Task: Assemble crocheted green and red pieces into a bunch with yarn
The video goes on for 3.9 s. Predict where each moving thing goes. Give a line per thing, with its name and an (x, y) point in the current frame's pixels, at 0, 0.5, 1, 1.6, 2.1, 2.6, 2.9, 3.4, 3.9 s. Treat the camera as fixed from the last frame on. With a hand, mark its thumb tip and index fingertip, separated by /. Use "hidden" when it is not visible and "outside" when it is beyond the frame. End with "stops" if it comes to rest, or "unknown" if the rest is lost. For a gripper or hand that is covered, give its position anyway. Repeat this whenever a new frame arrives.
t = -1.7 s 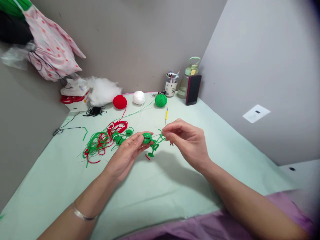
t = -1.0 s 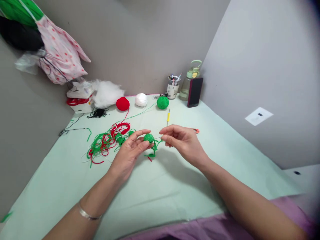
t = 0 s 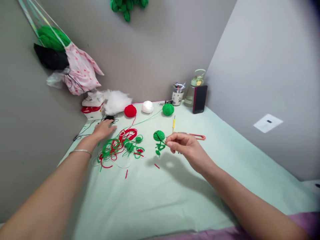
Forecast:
green crocheted piece with curly tail: (159, 138) (159, 137) (159, 138) (156, 141) (156, 143) (153, 143) (155, 143) (160, 146) (158, 146)
tangle of black yarn: (109, 119) (97, 127) stops
left hand: (115, 122)/(113, 122) (93, 112)/(90, 116) (99, 105)/(92, 100) (157, 144)/(154, 131) (156, 142)/(156, 139) (156, 141)/(153, 139) (159, 146)/(154, 140) (163, 151)/(157, 144) (160, 148)/(155, 143)
right hand: (167, 143)/(167, 144) (167, 143)/(167, 144) (167, 144)/(167, 146) (166, 147)/(166, 149) (164, 151)/(163, 150) (165, 143)/(161, 148) (164, 150)/(165, 151) (167, 152)/(165, 152) (166, 153)/(165, 151)

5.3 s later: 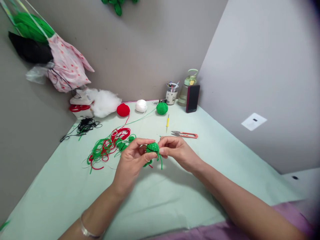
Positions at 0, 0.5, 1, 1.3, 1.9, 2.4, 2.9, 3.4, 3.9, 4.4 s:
green crocheted piece with curly tail: (153, 149) (152, 149) (153, 154) (154, 156) (155, 159) (150, 150) (157, 154) (161, 154) (152, 149) (148, 143)
metal yarn needle: hidden hidden hidden hidden (167, 134) (170, 124) (171, 125) (174, 121) (163, 136) (156, 145)
left hand: (155, 153)/(152, 143) (159, 152)/(154, 145) (160, 155)/(158, 150) (159, 153)/(162, 152) (160, 154)/(162, 158) (151, 146)/(155, 144) (157, 151)/(163, 153) (160, 156)/(162, 152) (154, 148)/(152, 144) (150, 145)/(149, 137)
right hand: (157, 151)/(158, 152) (156, 151)/(156, 146) (156, 150)/(155, 152) (158, 142)/(160, 145) (162, 136)/(164, 139) (170, 129)/(169, 132) (172, 127)/(171, 130) (175, 125)/(172, 128) (166, 137)/(166, 142) (161, 147)/(159, 152)

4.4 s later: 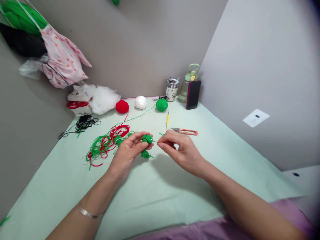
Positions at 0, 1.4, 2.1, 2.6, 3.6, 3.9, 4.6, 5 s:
green crocheted piece with curly tail: (147, 140) (150, 144) (149, 142) (152, 146) (155, 152) (154, 151) (156, 155) (154, 148)
metal yarn needle: (155, 141) hidden (155, 142) (156, 140) hidden hidden (160, 136) (164, 131)
left hand: (149, 141)/(149, 134) (151, 146)/(151, 139) (151, 145)/(149, 137) (154, 144)/(156, 141) (156, 146)/(160, 149) (155, 146)/(157, 149) (159, 149)/(161, 152) (155, 147)/(156, 142)
right hand: (160, 144)/(158, 149) (160, 145)/(156, 148) (157, 145)/(156, 145) (158, 140)/(155, 140) (157, 143)/(158, 146) (155, 139)/(157, 142) (160, 133)/(164, 136) (165, 130)/(166, 132)

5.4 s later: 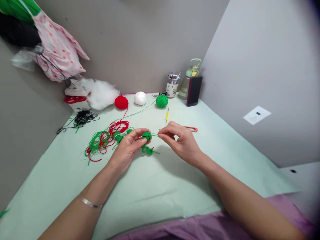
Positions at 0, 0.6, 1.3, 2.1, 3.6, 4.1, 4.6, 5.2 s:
green crocheted piece with curly tail: (147, 137) (146, 137) (146, 138) (147, 138) (152, 145) (152, 147) stops
left hand: (148, 139)/(148, 132) (148, 140)/(147, 132) (149, 142)/(147, 133) (149, 142)/(146, 135) (154, 142)/(155, 139) (155, 143)/(155, 142) (157, 142)/(153, 142) (158, 144)/(156, 144)
right hand: (161, 135)/(160, 139) (160, 139)/(159, 144) (157, 140)/(155, 143) (158, 140)/(154, 143) (156, 140)/(156, 141) (158, 134)/(159, 137) (157, 131)/(160, 134) (163, 127)/(165, 128)

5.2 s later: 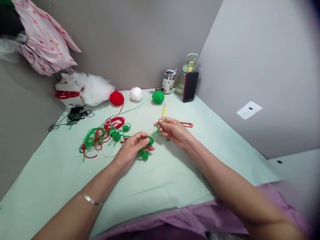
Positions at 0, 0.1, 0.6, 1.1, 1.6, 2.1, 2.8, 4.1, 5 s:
green crocheted piece with curly tail: (149, 143) (149, 142) (151, 151) (145, 140) (145, 138) (145, 139) (145, 141) (152, 147) (140, 136)
orange thread snips: (185, 124) (185, 124) (185, 124) (185, 124) (178, 117) (157, 130) (155, 136) (155, 132) (182, 116)
short green yarn offcut: hidden hidden hidden hidden hidden hidden hidden (150, 130) (175, 119)
left hand: (153, 139)/(152, 139) (153, 139)/(151, 138) (155, 146)/(159, 145) (147, 138)/(149, 130) (148, 140)/(148, 126) (148, 140)/(149, 125) (149, 143)/(152, 129) (156, 151)/(158, 132) (139, 129)/(144, 128)
right hand: (158, 122)/(160, 123) (158, 123)/(160, 125) (158, 121)/(162, 123) (163, 121)/(160, 123) (180, 121)/(174, 119) (156, 133)/(160, 138) (152, 143)/(153, 144) (152, 138)/(153, 140) (179, 117)/(183, 114)

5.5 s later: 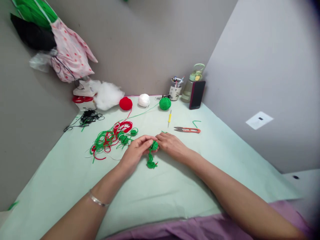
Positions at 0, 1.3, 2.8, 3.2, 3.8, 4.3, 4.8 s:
left hand: (154, 139)/(157, 140) (124, 140)/(127, 141) (149, 138)/(151, 133) (152, 142)/(155, 150) (151, 140)/(157, 138) (152, 145)/(160, 141) (151, 145)/(159, 133)
right hand: (158, 145)/(157, 145) (168, 132)/(165, 134) (158, 144)/(160, 146) (160, 135)/(163, 137) (160, 139)/(160, 141) (162, 135)/(163, 136) (158, 141)/(155, 142)

